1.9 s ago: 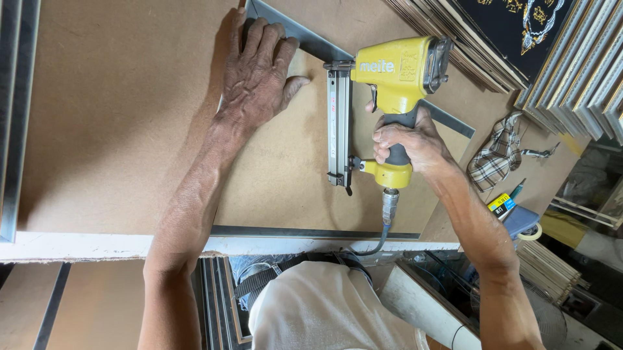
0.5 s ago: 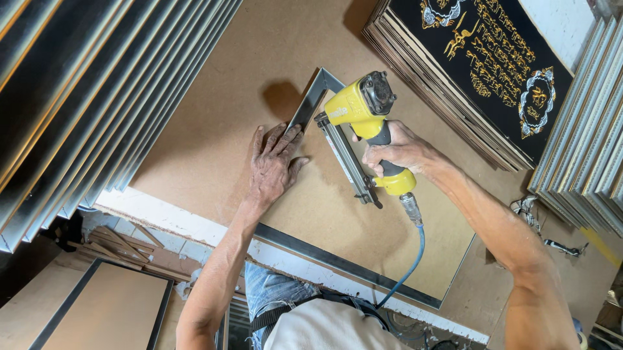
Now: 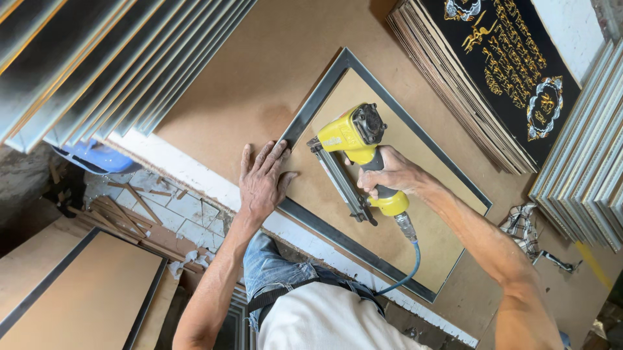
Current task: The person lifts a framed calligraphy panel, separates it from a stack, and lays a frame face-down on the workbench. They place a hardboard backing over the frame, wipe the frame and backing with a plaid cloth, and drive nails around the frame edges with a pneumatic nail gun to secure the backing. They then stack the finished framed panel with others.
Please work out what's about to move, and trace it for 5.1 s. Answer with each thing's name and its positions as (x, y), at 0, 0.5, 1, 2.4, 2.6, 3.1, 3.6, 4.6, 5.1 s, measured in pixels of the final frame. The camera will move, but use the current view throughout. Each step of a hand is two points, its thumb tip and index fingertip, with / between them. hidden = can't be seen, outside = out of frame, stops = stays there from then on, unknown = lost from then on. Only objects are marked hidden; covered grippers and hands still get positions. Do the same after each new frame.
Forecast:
yellow pneumatic nail gun: (358, 156) (349, 155) (353, 190) (416, 310) (419, 313) (413, 305) (441, 330) (485, 327) (511, 309)
left hand: (296, 173)/(288, 147) (292, 169)/(287, 149) (295, 178)/(291, 152) (342, 241)/(359, 230) (336, 239)/(356, 231) (343, 248)/(359, 234) (355, 260)/(373, 241) (392, 270)/(407, 242) (339, 128)/(295, 95)
right hand: (365, 184)/(351, 163) (354, 180)/(342, 161) (358, 217)/(346, 195) (385, 323)/(379, 299) (386, 322)/(379, 299) (382, 321)/(380, 302) (408, 341)/(405, 317) (462, 336)/(455, 316) (447, 254)/(454, 249)

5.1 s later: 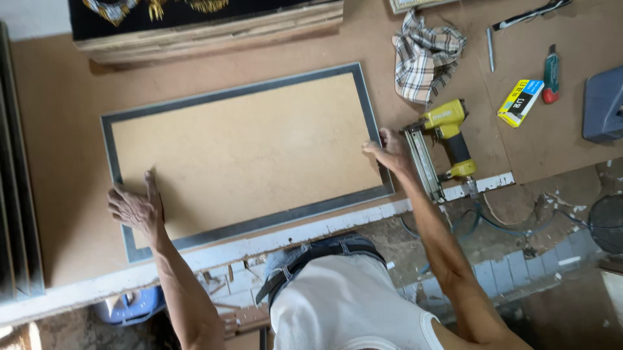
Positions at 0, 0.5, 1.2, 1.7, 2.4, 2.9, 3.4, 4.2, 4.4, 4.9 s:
white and gold frame with backed calligraphy: (251, 157) (282, 160) outside outside outside hidden hidden hidden hidden hidden
gray-backed picture frame with glass: hidden hidden hidden hidden hidden outside outside (189, 136) (241, 159) (242, 156)
left hand: (147, 163)/(110, 174) (68, 187)/(87, 167) outside outside (252, 45)/(249, 40) outside outside (66, 240)/(68, 217) (119, 212)/(125, 192) (113, 190)/(114, 188)
right hand: (368, 139)/(380, 126) (523, 102)/(512, 92) (507, 113)/(506, 112) outside outside outside outside (394, 104)/(388, 95) (397, 160)/(395, 153) (378, 67)/(388, 38)

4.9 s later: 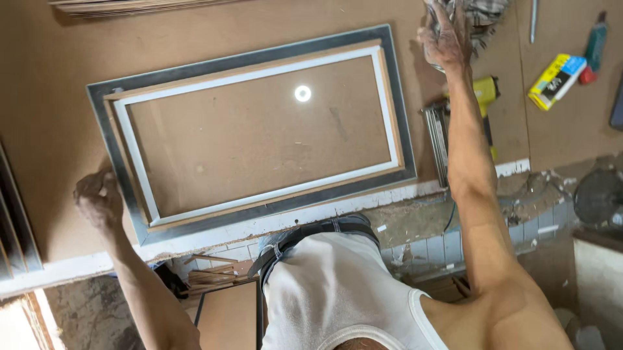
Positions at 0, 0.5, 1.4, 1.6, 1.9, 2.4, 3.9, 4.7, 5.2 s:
plaid cloth: (469, 24) (346, 114) (207, 168) (331, 144) (356, 154) (336, 122) (188, 142) (318, 160) (180, 180)
left hand: (105, 169)/(106, 165) (117, 162)/(115, 153) (118, 163)/(114, 150) (115, 164)/(113, 153) (116, 164)/(112, 153) (116, 161)/(109, 149) (112, 153)/(96, 141) unknown
right hand: (422, 28)/outside (324, 137)/(328, 110) (192, 196)/(192, 153) (296, 145)/(332, 118) (332, 166)/(367, 134) (308, 153)/(322, 99) (193, 169)/(153, 118) (319, 174)/(296, 176) (176, 200)/(153, 165)

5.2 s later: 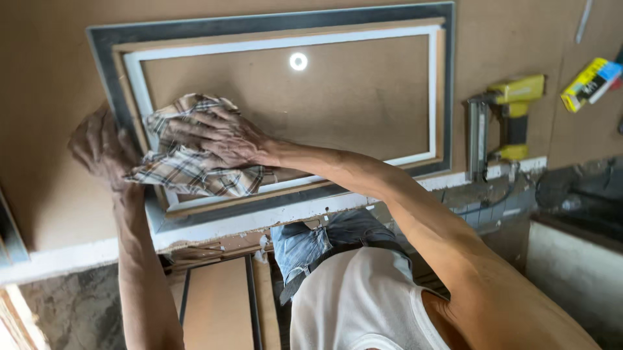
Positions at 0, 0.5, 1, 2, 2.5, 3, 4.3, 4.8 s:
plaid cloth: (200, 148) (344, 149) (303, 106) (504, 20) (547, 13) stops
black calligraphy panel with hardboard back: outside outside outside outside outside outside (304, 116) (309, 105)
left hand: (126, 118)/(108, 99) (123, 129)/(114, 115) (127, 132)/(114, 119) (101, 85)/(101, 88) outside outside (139, 108)/(119, 78) (152, 100)/(114, 62)
right hand: (195, 170)/(168, 128) (323, 151)/(359, 133) (301, 142)/(290, 87) outside outside outside (406, 110)/(436, 74) (412, 121)/(438, 86)

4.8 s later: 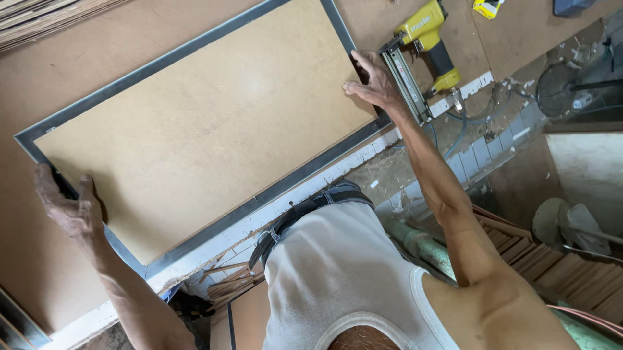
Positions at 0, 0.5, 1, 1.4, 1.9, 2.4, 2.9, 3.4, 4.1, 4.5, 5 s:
yellow pneumatic nail gun: (424, 51) (424, 51) (424, 51) (424, 51) (424, 51) (424, 51) (423, 54) (419, 103) (418, 118) (398, 74) (384, 43)
black calligraphy panel with hardboard back: (209, 119) (213, 118) (218, 128) (221, 129) (220, 126) (221, 139) stops
left hand: (86, 170)/(39, 151) (79, 143)/(67, 127) (82, 139)/(39, 115) (172, 231)/(107, 226) (181, 236)/(123, 235) (224, 169)/(177, 149) (324, 37)/(316, 10) (335, 44)/(329, 26) (338, 55)/(330, 27) (327, 40)/(333, 29) (329, 39)/(336, 24)
right hand: (341, 91)/(351, 48) (367, 134)/(370, 95) (367, 129)/(369, 86) (314, 40)/outside (314, 36)/outside (372, 46)/(393, 9) (420, 71)/(414, 61) (433, 118)/(416, 91) (436, 133)/(420, 107) (413, 92)/(400, 68) (401, 58)/(391, 36)

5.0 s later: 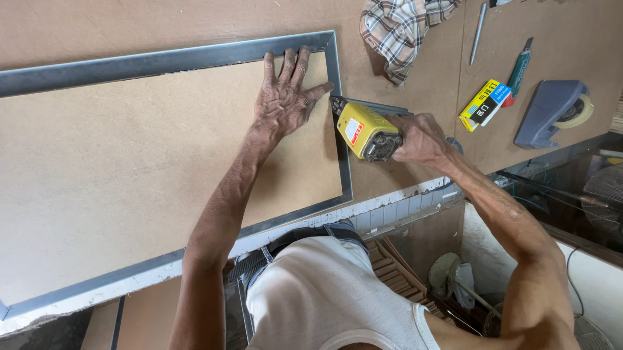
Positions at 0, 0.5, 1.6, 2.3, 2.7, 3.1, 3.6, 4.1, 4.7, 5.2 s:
yellow pneumatic nail gun: (374, 129) (375, 127) (331, 103) (325, 93) (240, 108) (199, 106) (124, 124) outside outside outside
left hand: (322, 96)/(335, 81) (319, 98)/(332, 85) (82, 109)/(28, 60) (104, 112)/(58, 67) (107, 113)/(60, 66) (106, 111)/(61, 66) (89, 121)/(35, 67) (31, 139)/outside (17, 139)/outside (19, 186)/outside
right hand: (383, 144)/(382, 119) (387, 144)/(385, 120) (343, 100)/(335, 82) (341, 104)/(341, 81) (275, 123)/(270, 100) (248, 120)/(244, 96) (201, 137)/(194, 112) (68, 141)/(57, 110) (38, 151)/(32, 119) outside

